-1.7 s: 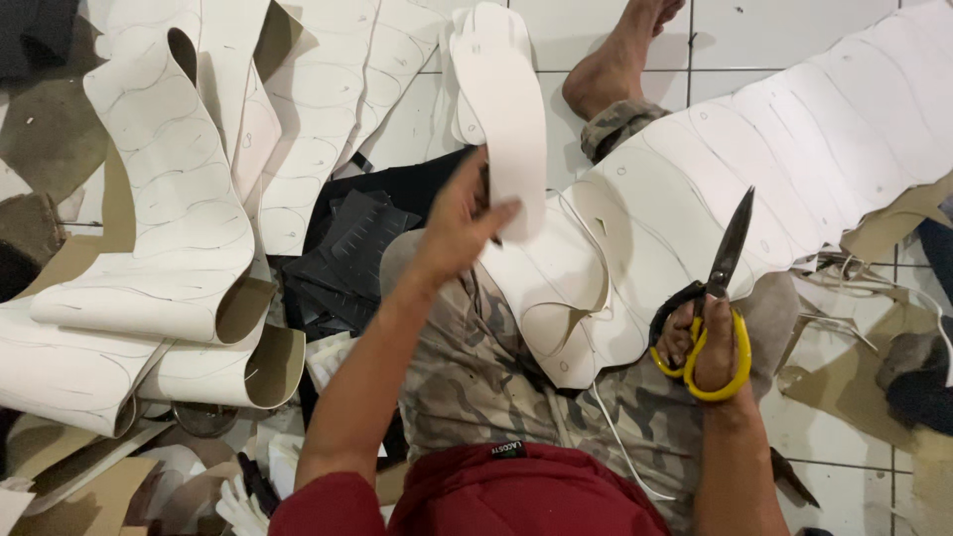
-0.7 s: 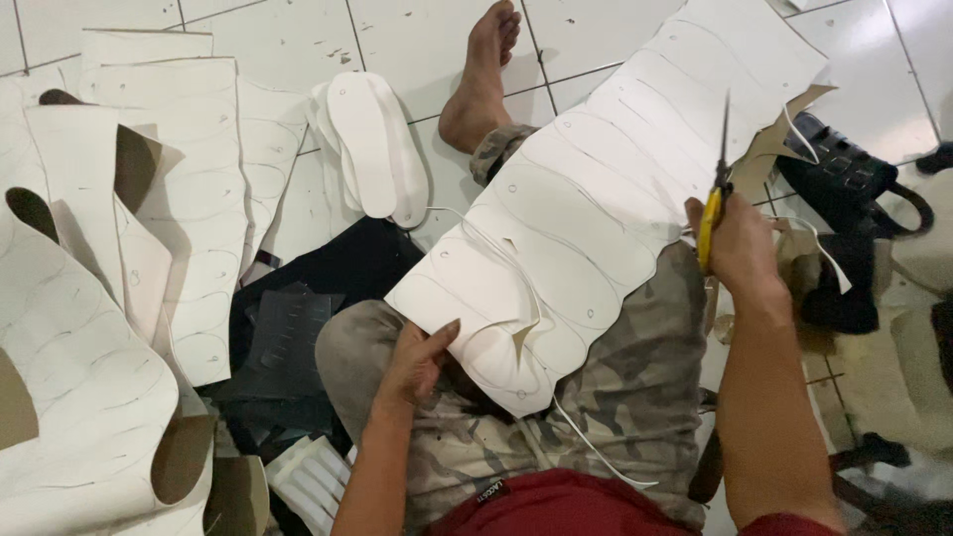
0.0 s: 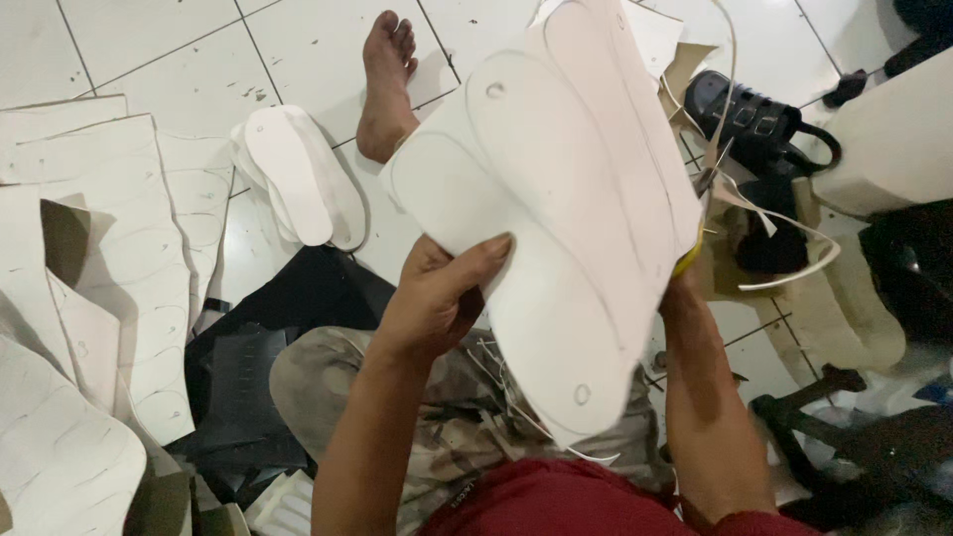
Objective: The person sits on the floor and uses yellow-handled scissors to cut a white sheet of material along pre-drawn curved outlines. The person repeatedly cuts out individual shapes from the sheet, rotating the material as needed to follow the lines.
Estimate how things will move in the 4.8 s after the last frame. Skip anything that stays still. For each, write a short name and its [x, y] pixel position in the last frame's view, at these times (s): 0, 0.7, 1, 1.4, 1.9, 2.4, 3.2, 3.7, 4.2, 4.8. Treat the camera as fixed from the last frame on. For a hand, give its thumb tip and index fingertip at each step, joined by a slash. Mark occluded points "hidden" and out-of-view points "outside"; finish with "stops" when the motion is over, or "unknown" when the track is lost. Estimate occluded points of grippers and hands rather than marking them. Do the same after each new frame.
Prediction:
yellow-handled scissors: [691, 250] [714, 238] [657, 369] [594, 443] [554, 439] [549, 427] [538, 413] [525, 406] [496, 389] [488, 390]
long white sheet with traced outlines: [558, 194] [538, 220] [541, 212] [532, 220] [518, 220] [516, 217] [515, 226] [503, 234] [494, 239] [492, 230]
left hand: [502, 244]/[514, 203] [433, 317]/[430, 305] [445, 319]/[421, 274] [417, 321]/[396, 274] [429, 322]/[396, 271] [437, 319]/[400, 267] [445, 343]/[413, 286] [415, 338]/[400, 296] [402, 354]/[364, 293] [379, 342]/[330, 284]
right hand: [678, 194]/[680, 207] [676, 247]/[686, 251] [640, 379]/[640, 387] [601, 455]/[580, 473] [550, 457]/[552, 477] [546, 444]/[530, 450] [528, 431]/[529, 456] [526, 415]/[535, 446] [490, 399]/[510, 432] [469, 404]/[447, 388]

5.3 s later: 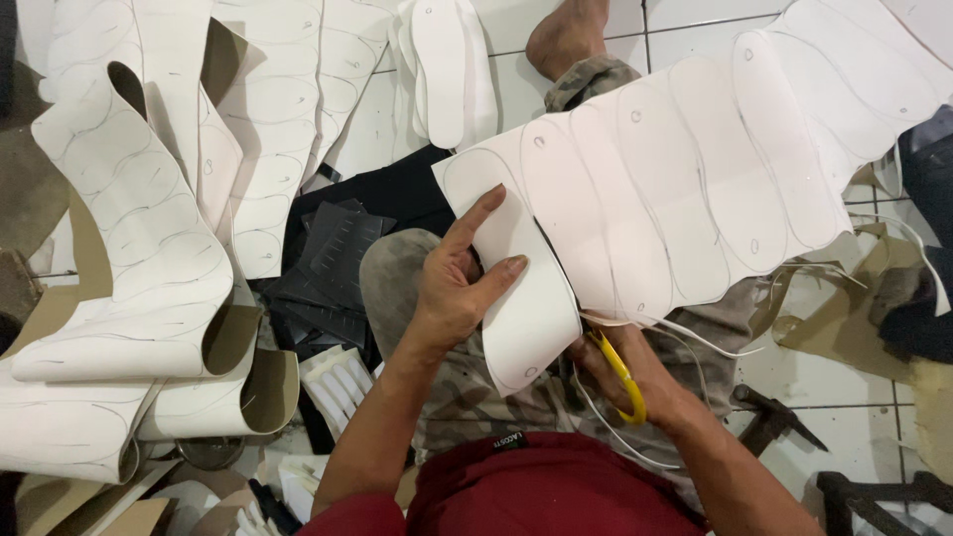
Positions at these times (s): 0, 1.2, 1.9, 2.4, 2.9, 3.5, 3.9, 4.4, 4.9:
yellow-handled scissors: [599, 339] [543, 293] [577, 309] [574, 340] [583, 329] [579, 340] [588, 331] [592, 330] [583, 336]
long white sheet with traced outlines: [707, 176] [714, 173] [729, 168] stops
white insole cutout: hidden [502, 313] [481, 251] [453, 192] [476, 198] [472, 204] [478, 204] [484, 203] [490, 222]
left hand: [520, 261]/[493, 187] [504, 309]/[505, 266] [499, 282]/[485, 235] [508, 256]/[480, 206] [538, 270]/[510, 220] [507, 253]/[486, 204] [534, 274]/[516, 210] [528, 277]/[517, 210] [521, 264]/[503, 194]
right hand: [560, 320]/[548, 312] [543, 291]/[521, 293] [529, 321]/[529, 331] [565, 360]/[549, 366] [569, 338]/[565, 374] [573, 350]/[591, 383] [568, 341]/[569, 347] [583, 339]/[601, 367] [560, 347]/[577, 363]

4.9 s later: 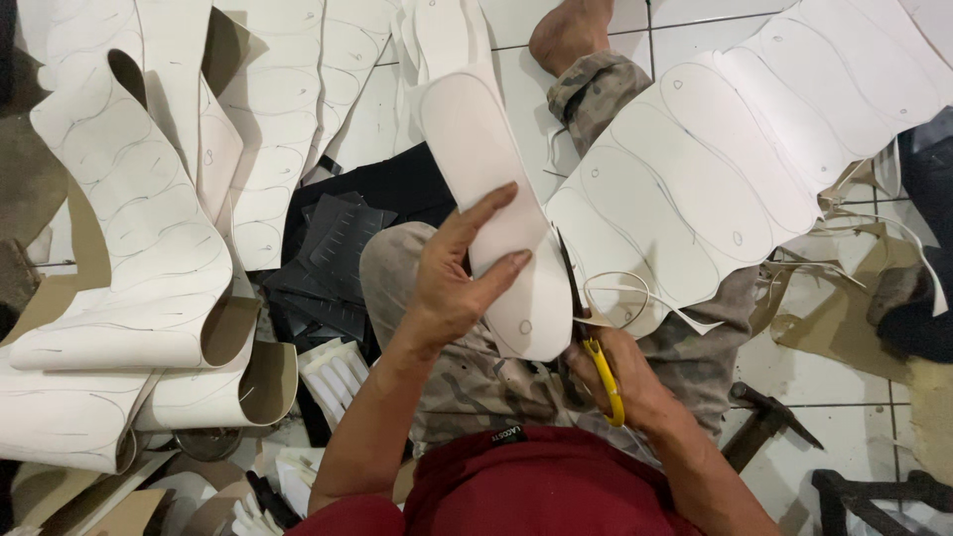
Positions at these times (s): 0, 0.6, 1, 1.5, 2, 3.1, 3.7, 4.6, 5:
yellow-handled scissors: [585, 331] [587, 324] [590, 330] [590, 319] [591, 327] [597, 314] [598, 304] [615, 299] [623, 308]
white insole cutout: [496, 213] [502, 216] [499, 215] [522, 252] [522, 255] [554, 295] [553, 286] [538, 307] [519, 309]
left hand: [526, 255]/[509, 185] [528, 260]/[513, 188] [528, 263]/[514, 186] [535, 260]/[524, 188] [524, 246]/[520, 190] [549, 268]/[537, 203] [559, 277]/[554, 213] [552, 293]/[559, 234] [535, 293]/[554, 242]
right hand: [562, 341]/[578, 357] [573, 335]/[568, 340] [582, 340]/[596, 363] [582, 333]/[572, 339] [585, 341]/[591, 360] [581, 331]/[568, 331] [582, 305]/[566, 312] [598, 303]/[593, 313] [606, 326]/[625, 346]

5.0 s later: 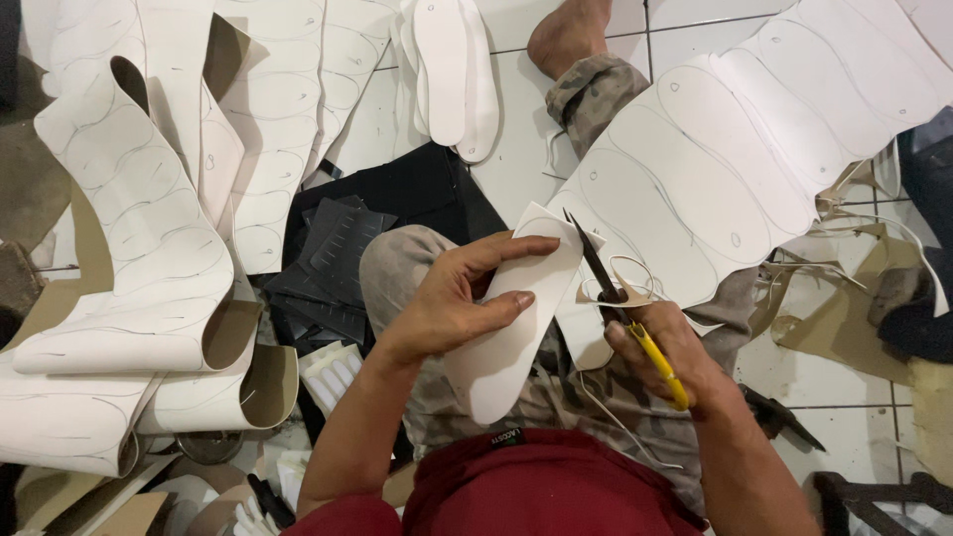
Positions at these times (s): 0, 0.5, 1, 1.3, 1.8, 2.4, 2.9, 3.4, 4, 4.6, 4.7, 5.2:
yellow-handled scissors: [621, 310] [626, 297] [591, 305] [608, 291] [614, 295] [617, 299] [588, 301] [601, 292] [605, 307] [603, 320] [596, 322] [595, 318]
white insole cutout: [515, 313] [503, 298] [452, 265] [484, 264] [471, 253] [455, 236] [508, 197] [495, 200] [488, 176] [488, 174] [487, 187] [509, 174]
left hand: [531, 296]/[550, 245] [515, 293]/[542, 228] [535, 244]/[540, 230] [574, 251]/[569, 229] [562, 247]/[571, 249] [552, 250]/[557, 257] [535, 234]/[481, 228] [563, 247]/[529, 206] [544, 252]/[517, 182] [532, 252]/[516, 185] [508, 227]/[496, 175] [541, 258]/[528, 182]
right hand: [604, 328]/[623, 348] [613, 315]/[614, 354] [572, 313]/[572, 354] [581, 291]/[575, 293] [595, 303]/[584, 329] [603, 311]/[600, 329] [575, 308]/[576, 357] [585, 299]/[576, 328] [596, 321]/[605, 345] [593, 333]/[618, 362] [583, 336]/[608, 361] [586, 326]/[579, 342]

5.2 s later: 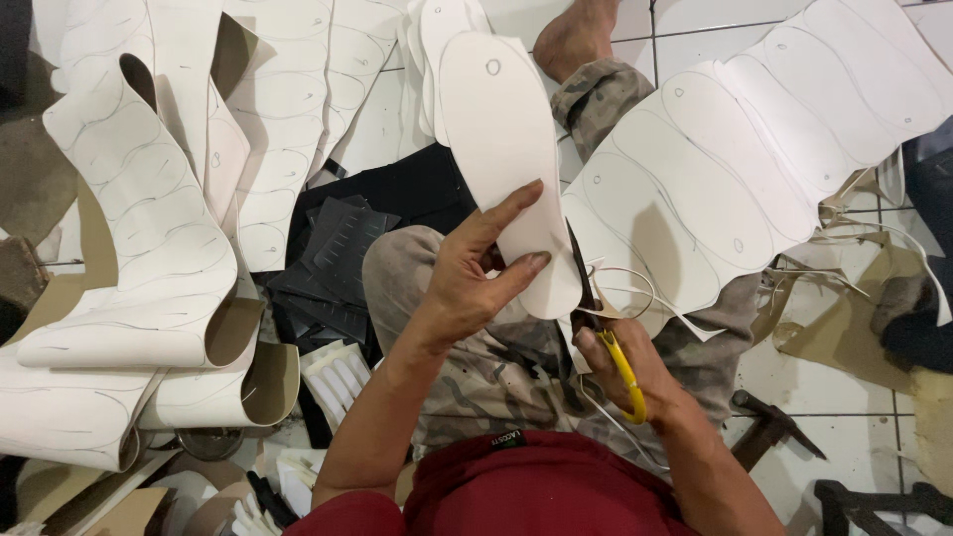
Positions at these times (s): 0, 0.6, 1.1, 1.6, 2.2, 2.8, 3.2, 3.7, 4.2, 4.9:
yellow-handled scissors: [597, 320] [599, 323] [608, 328] [612, 335] [609, 319] [615, 306] [604, 313] [613, 305] [620, 297] [620, 311]
white insole cutout: [514, 176] [524, 198] [533, 211] [542, 241] [547, 258] [564, 289] [542, 266] [548, 297] [549, 316] [512, 323]
left hand: [545, 260]/[533, 184] [542, 252]/[526, 172] [551, 257]/[533, 185] [548, 252]/[528, 179] [536, 247]/[535, 198] [560, 272]/[554, 211] [534, 250]/[523, 192] [557, 273]/[552, 222] [568, 291]/[578, 239] [534, 301]/[556, 255]
right hand: [588, 329]/[580, 344] [579, 344]/[583, 359] [581, 343]/[590, 359] [589, 351]/[589, 350] [589, 346]/[587, 345] [598, 306]/[579, 316] [594, 326]/[606, 347] [597, 306]/[604, 341] [587, 299]/[590, 316] [607, 317]/[627, 338]

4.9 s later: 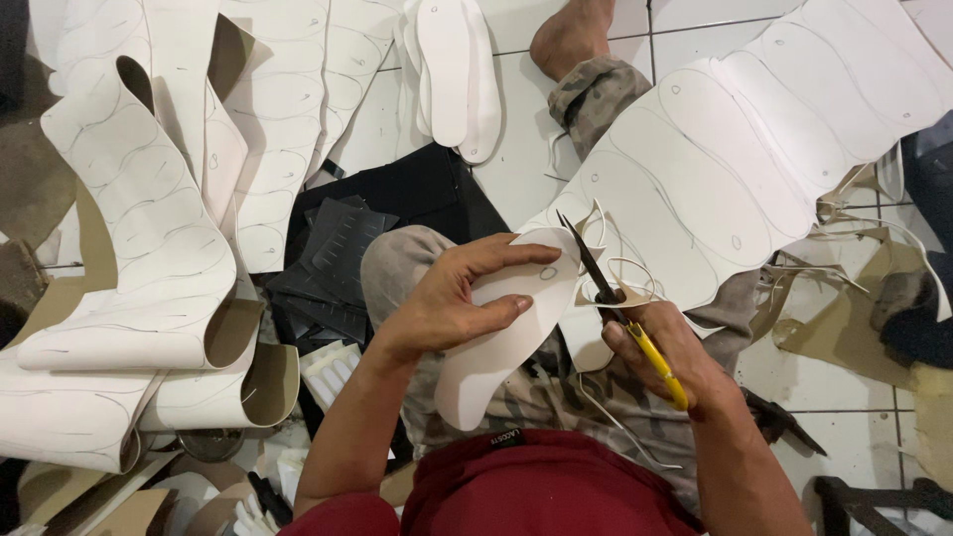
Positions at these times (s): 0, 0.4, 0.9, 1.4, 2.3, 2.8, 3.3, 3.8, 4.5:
yellow-handled scissors: [618, 310] [619, 314] [596, 299] [611, 295] [603, 307] [606, 303] [609, 307] [612, 312] [604, 312]
white insole cutout: [509, 323] [496, 320] [474, 252] [460, 277] [458, 229] [455, 231] [451, 223] [452, 220] [461, 219]
left hand: [531, 301]/[552, 254] [511, 302]/[536, 231] [541, 263]/[563, 253] [559, 260]/[572, 257] [541, 257]/[527, 230] [554, 263]/[545, 235] [538, 260]/[540, 241] [529, 265]/[530, 239] [523, 269]/[517, 235]
right hand: [605, 316]/[625, 337] [605, 328]/[635, 354] [583, 311]/[583, 346] [596, 297]/[586, 322] [589, 320]/[598, 338] [583, 313]/[590, 333] [597, 323]/[620, 347] [603, 323]/[623, 344] [593, 321]/[598, 355]

